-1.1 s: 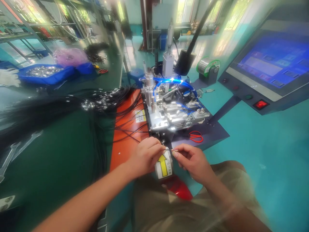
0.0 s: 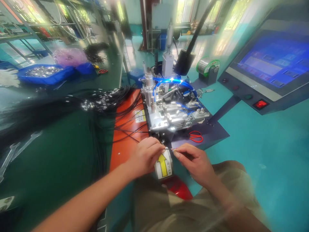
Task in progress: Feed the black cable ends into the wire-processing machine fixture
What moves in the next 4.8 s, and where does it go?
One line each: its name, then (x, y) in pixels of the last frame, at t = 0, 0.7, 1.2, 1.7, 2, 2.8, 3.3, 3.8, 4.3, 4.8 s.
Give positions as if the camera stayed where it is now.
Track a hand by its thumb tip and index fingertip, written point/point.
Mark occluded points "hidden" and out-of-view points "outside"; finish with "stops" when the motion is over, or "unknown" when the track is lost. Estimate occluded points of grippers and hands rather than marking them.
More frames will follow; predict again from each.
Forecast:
thin black cable: (167, 149) (167, 151) (167, 153) (167, 153) (167, 154) (167, 156) (166, 155) (166, 156) (167, 155) (165, 149)
red-handled scissors: (194, 137) (194, 137) (194, 137) (194, 137) (193, 137) (188, 154) (186, 155) (182, 155) (188, 141) (188, 139)
left hand: (162, 151)/(165, 151) (162, 152)/(166, 151) (163, 152)/(166, 154) (162, 153)/(163, 156) (161, 153)/(161, 157) (160, 152)/(161, 158) (160, 153)/(161, 157) (161, 153)/(161, 157) (161, 153)/(161, 157) (160, 151)/(164, 152)
right hand: (176, 153)/(174, 156) (175, 152)/(172, 153) (177, 152)/(173, 154) (193, 136)/(188, 135) (198, 139)/(190, 134) (191, 158)/(189, 156) (188, 158)/(187, 156) (184, 157)/(184, 156) (188, 143)/(188, 143) unknown

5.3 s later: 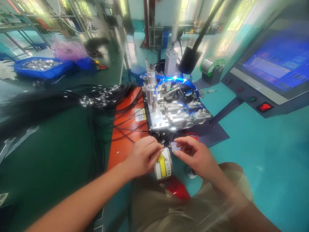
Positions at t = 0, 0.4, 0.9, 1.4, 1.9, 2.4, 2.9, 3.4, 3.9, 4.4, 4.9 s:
right hand: (176, 152)/(174, 144) (178, 151)/(175, 146) (175, 152)/(170, 145) (178, 151)/(176, 146) (178, 152)/(174, 147) (180, 153)/(173, 146) (177, 157)/(170, 149) (175, 148)/(173, 152) (172, 149)/(170, 150) (169, 147)/(168, 148) (172, 148)/(171, 150)

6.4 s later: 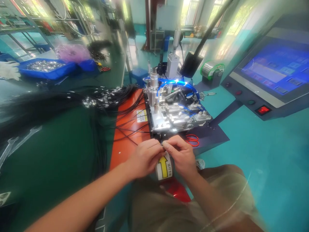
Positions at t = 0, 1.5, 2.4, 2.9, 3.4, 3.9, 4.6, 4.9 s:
left hand: (163, 153)/(163, 157) (160, 152)/(163, 154) (162, 153)/(163, 156) (161, 153)/(163, 154) (158, 154)/(160, 152) (158, 148)/(162, 147) (157, 144)/(163, 143) (157, 144)/(163, 143)
right hand: (166, 144)/(166, 147) (170, 145)/(172, 148) (165, 144)/(166, 147) (167, 144)/(168, 146) (174, 139)/(177, 147) (171, 139)/(175, 147) (168, 138)/(169, 145) (168, 139)/(169, 145)

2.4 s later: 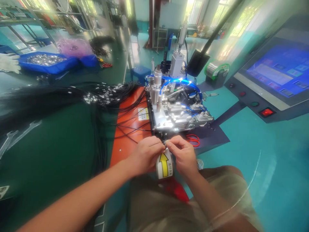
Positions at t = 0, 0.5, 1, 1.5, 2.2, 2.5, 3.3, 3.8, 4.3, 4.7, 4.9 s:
left hand: (163, 152)/(163, 155) (162, 152)/(164, 152) (159, 152)/(161, 151) (159, 146)/(163, 146) (158, 143)/(164, 141) (158, 142)/(164, 141) (157, 143)/(163, 141) stops
right hand: (167, 143)/(167, 146) (168, 143)/(169, 145) (175, 138)/(178, 147) (173, 138)/(176, 146) (169, 137)/(170, 144) (170, 138)/(169, 144) (169, 138)/(169, 144) (169, 138)/(169, 144) (169, 138)/(170, 146) (171, 141)/(166, 147) (168, 144)/(166, 147)

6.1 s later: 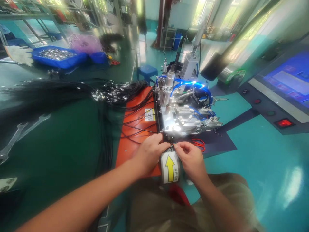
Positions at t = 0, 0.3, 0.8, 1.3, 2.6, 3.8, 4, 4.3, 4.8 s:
thin black cable: (170, 145) (171, 145) (171, 145) (170, 145) (171, 144) (150, 140) stops
left hand: (165, 147)/(169, 147) (165, 147)/(169, 147) (165, 147)/(170, 147) (164, 148)/(169, 148) (164, 148)/(169, 147) (153, 156)/(159, 158) (149, 147)/(154, 150) (114, 122)/(115, 119) (116, 145)/(106, 146)
right hand: (175, 145)/(174, 148) (176, 144)/(175, 148) (177, 144)/(175, 148) (176, 140)/(175, 149) (177, 139)/(176, 146) (164, 176)/(163, 182) (164, 176)/(162, 182) (164, 179)/(161, 185) (163, 181)/(161, 185)

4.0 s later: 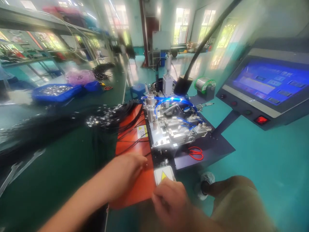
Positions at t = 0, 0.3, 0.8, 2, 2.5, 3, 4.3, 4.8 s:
thin black cable: hidden hidden (109, 167) (166, 162) (168, 162) (165, 162) stops
left hand: (140, 167)/(147, 168) (103, 148)/(105, 145) (109, 170)/(99, 173) (162, 164)/(164, 163) (165, 163)/(165, 164) (164, 163)/(163, 167) (164, 162)/(162, 166) (165, 162)/(164, 163)
right hand: (158, 197)/(157, 204) (158, 200)/(156, 207) (159, 202)/(156, 208) (177, 180)/(176, 163) (174, 171)/(173, 166) (171, 164)/(169, 164) (170, 162)/(168, 162) (169, 159)/(167, 158)

